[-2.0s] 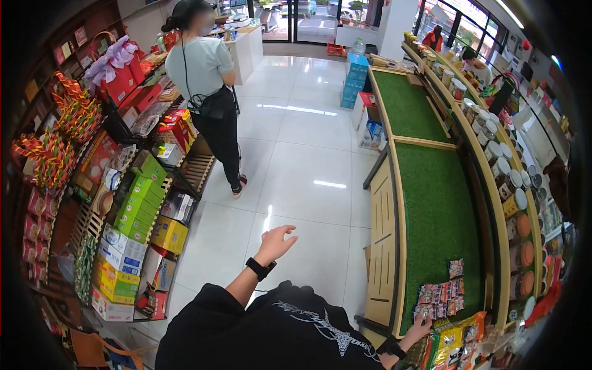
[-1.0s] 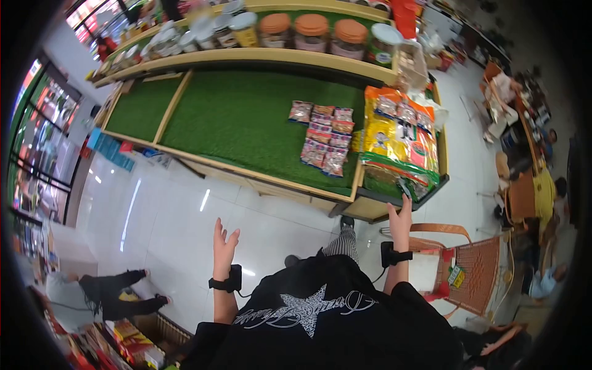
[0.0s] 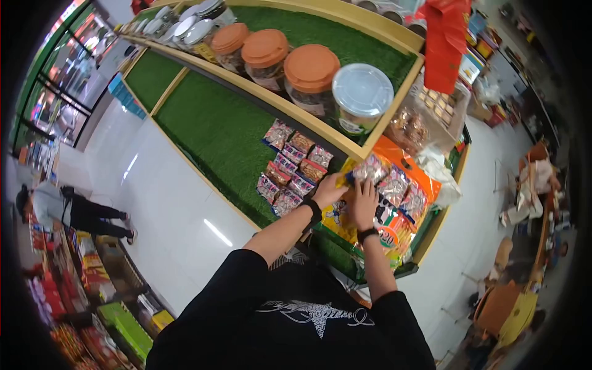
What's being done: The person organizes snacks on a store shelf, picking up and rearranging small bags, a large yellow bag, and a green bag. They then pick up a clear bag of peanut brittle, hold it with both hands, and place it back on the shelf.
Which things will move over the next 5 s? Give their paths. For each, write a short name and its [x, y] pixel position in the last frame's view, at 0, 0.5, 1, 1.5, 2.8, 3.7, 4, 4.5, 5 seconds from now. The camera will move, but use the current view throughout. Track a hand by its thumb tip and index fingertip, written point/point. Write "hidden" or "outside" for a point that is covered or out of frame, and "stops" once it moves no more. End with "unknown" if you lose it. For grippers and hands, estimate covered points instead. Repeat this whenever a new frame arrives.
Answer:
small pink and blue snack packet: [368, 171] [343, 204] [257, 167] [271, 148] stops
small pink and blue snack packet: [393, 187] [393, 187] hidden hidden [342, 212] [222, 250] [169, 260] [145, 253] [147, 205]
left hand: [347, 188]/[340, 175] [333, 210]/[330, 198] [245, 174]/[247, 165] [261, 158]/[261, 144] [329, 227]/[331, 218] [205, 259]/[206, 246] [159, 271]/[163, 262] [139, 263]/[143, 260] [135, 208]/[142, 209]
right hand: [350, 197]/[360, 179] [339, 222]/[349, 211] [252, 181]/[256, 174] [255, 155]/[262, 155] [336, 229]/[339, 217] [227, 253]/[226, 241] [170, 258]/[170, 250] [145, 249]/[148, 246] [149, 196]/[150, 195]

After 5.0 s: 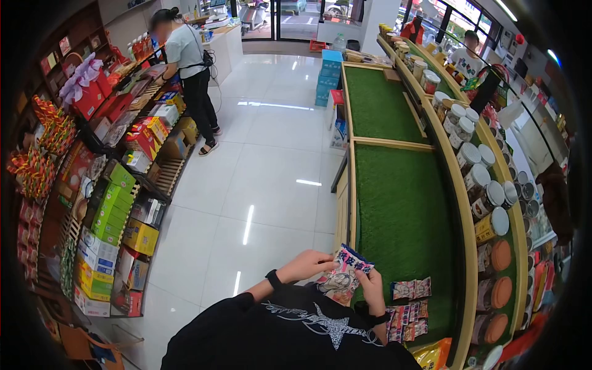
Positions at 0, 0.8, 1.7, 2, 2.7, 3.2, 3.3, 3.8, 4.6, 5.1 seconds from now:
small pink and blue snack packet: [345, 275] [394, 276] [390, 292] stops
left hand: [335, 266]/[332, 266] [393, 268]/[391, 265] [384, 290]/[392, 284] [384, 288]/[389, 280] [361, 279]/[366, 269] [375, 353]/[377, 349] [379, 350]/[379, 348] outside outside outside
right hand: [356, 272]/[353, 267] [401, 287]/[406, 285] [388, 292]/[394, 301] [386, 289]/[394, 301] outside outside outside outside outside outside

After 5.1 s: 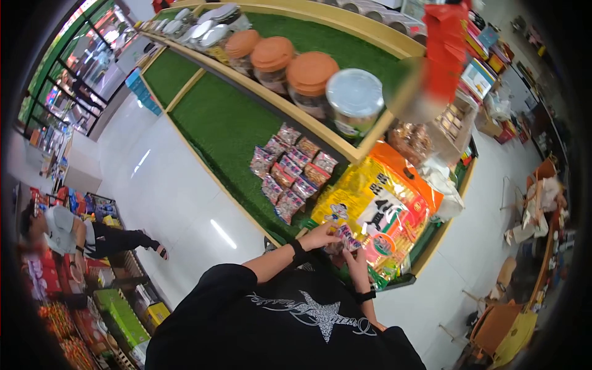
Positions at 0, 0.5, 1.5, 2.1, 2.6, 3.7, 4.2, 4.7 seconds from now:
small pink and blue snack packet: [347, 236] [256, 189] [252, 174] [249, 178] stops
large yellow rice cracker bag: [377, 213] [377, 213] [377, 213] [377, 213] [378, 216] [339, 238] [253, 240] [176, 239]
left hand: [340, 239]/[340, 228] [245, 187]/[247, 177] [244, 174]/[245, 166] [251, 189]/[255, 183] [326, 206]/[320, 196] [292, 255]/[296, 246] [212, 274]/[217, 261] [175, 285]/[178, 276]
right hand: [344, 252]/[350, 248] [261, 195]/[264, 193] [247, 182]/[257, 177] [309, 265]/[313, 263] [380, 281]/[387, 284] [353, 286]/[353, 283] [288, 283]/[295, 278] [215, 248]/[227, 240]

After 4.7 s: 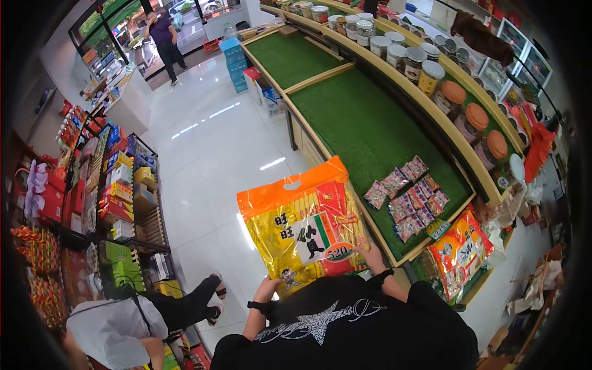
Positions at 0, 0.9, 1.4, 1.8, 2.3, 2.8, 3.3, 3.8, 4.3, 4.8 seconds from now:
small pink and blue snack packet: [376, 194] [376, 194] [376, 194] [376, 194] [378, 195] [382, 191] [392, 189] [394, 184] [390, 186] [389, 188]
large yellow rice cracker bag: [302, 228] [324, 151] [355, 133] [363, 145] [364, 143] [367, 149] [366, 149] [364, 150] [367, 149] [372, 143]
left hand: [284, 281]/[287, 271] [299, 172]/[302, 167] [322, 124]/[329, 126] [332, 131]/[335, 133] [342, 123]/[344, 122] [347, 128]/[350, 129] [340, 126]/[340, 123] [331, 129]/[332, 129] [333, 132]/[333, 132] [362, 151]/[363, 153]
right hand: [357, 248]/[363, 243] [364, 179]/[365, 176] [371, 162]/[377, 164] [362, 170]/[365, 176] [367, 195]/[367, 201] [374, 188]/[391, 195] [386, 185]/[397, 197] [386, 177]/[402, 191] [375, 179]/[393, 194] [363, 219]/[364, 236]

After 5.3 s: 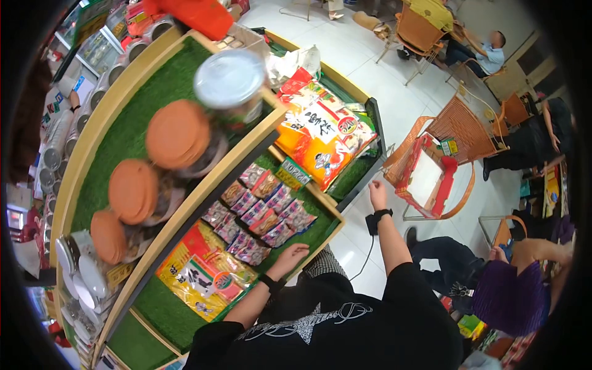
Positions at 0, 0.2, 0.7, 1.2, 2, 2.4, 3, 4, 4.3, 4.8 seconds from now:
large orange rice cracker bag: [319, 128] [319, 128] [316, 126] [318, 174] outside outside outside [160, 319] [164, 315] [165, 313]
left hand: [306, 252]/[306, 247] [316, 202]/[317, 200] [326, 175]/[322, 181] [317, 230]/[307, 225] outside outside outside [179, 341]/[174, 337] [185, 340]/[174, 336] [188, 338]/[173, 338]
right hand: [369, 184]/[373, 182] [372, 145]/[379, 141] [364, 128]/[367, 134] [376, 167]/[364, 167] outside outside/[264, 369] outside/[199, 364] [199, 342]/[201, 331] [221, 343]/[227, 338] [288, 335]/[292, 335]

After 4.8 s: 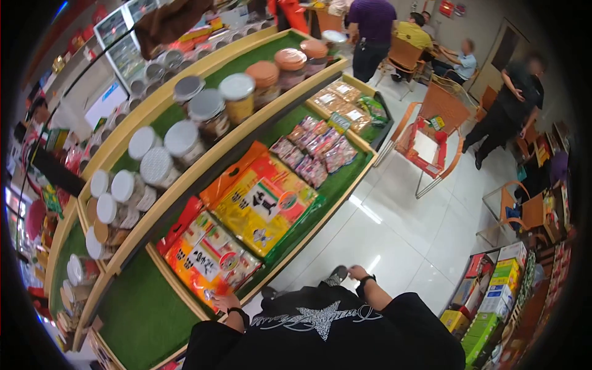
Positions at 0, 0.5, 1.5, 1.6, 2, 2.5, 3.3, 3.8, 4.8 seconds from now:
green snack bag: [374, 109] [374, 109] [374, 109] [374, 109] [374, 109] [374, 109] [372, 107] [379, 100] [429, 202]
left hand: [229, 292]/[210, 292] [324, 248]/[315, 239] [384, 138]/[383, 136] [384, 130]/[383, 128] [370, 120]/[367, 120] [379, 99]/[375, 102] [375, 108]/[370, 111] [386, 101]/[376, 104] [444, 210]/[444, 211]
right hand: [345, 271]/[348, 274] [399, 284]/[397, 287] [425, 189]/[421, 194] [423, 173]/[419, 178] [403, 135]/[400, 142] [386, 108]/[386, 110] [379, 109]/[377, 110] [383, 97]/[379, 102] [434, 185]/[423, 193]

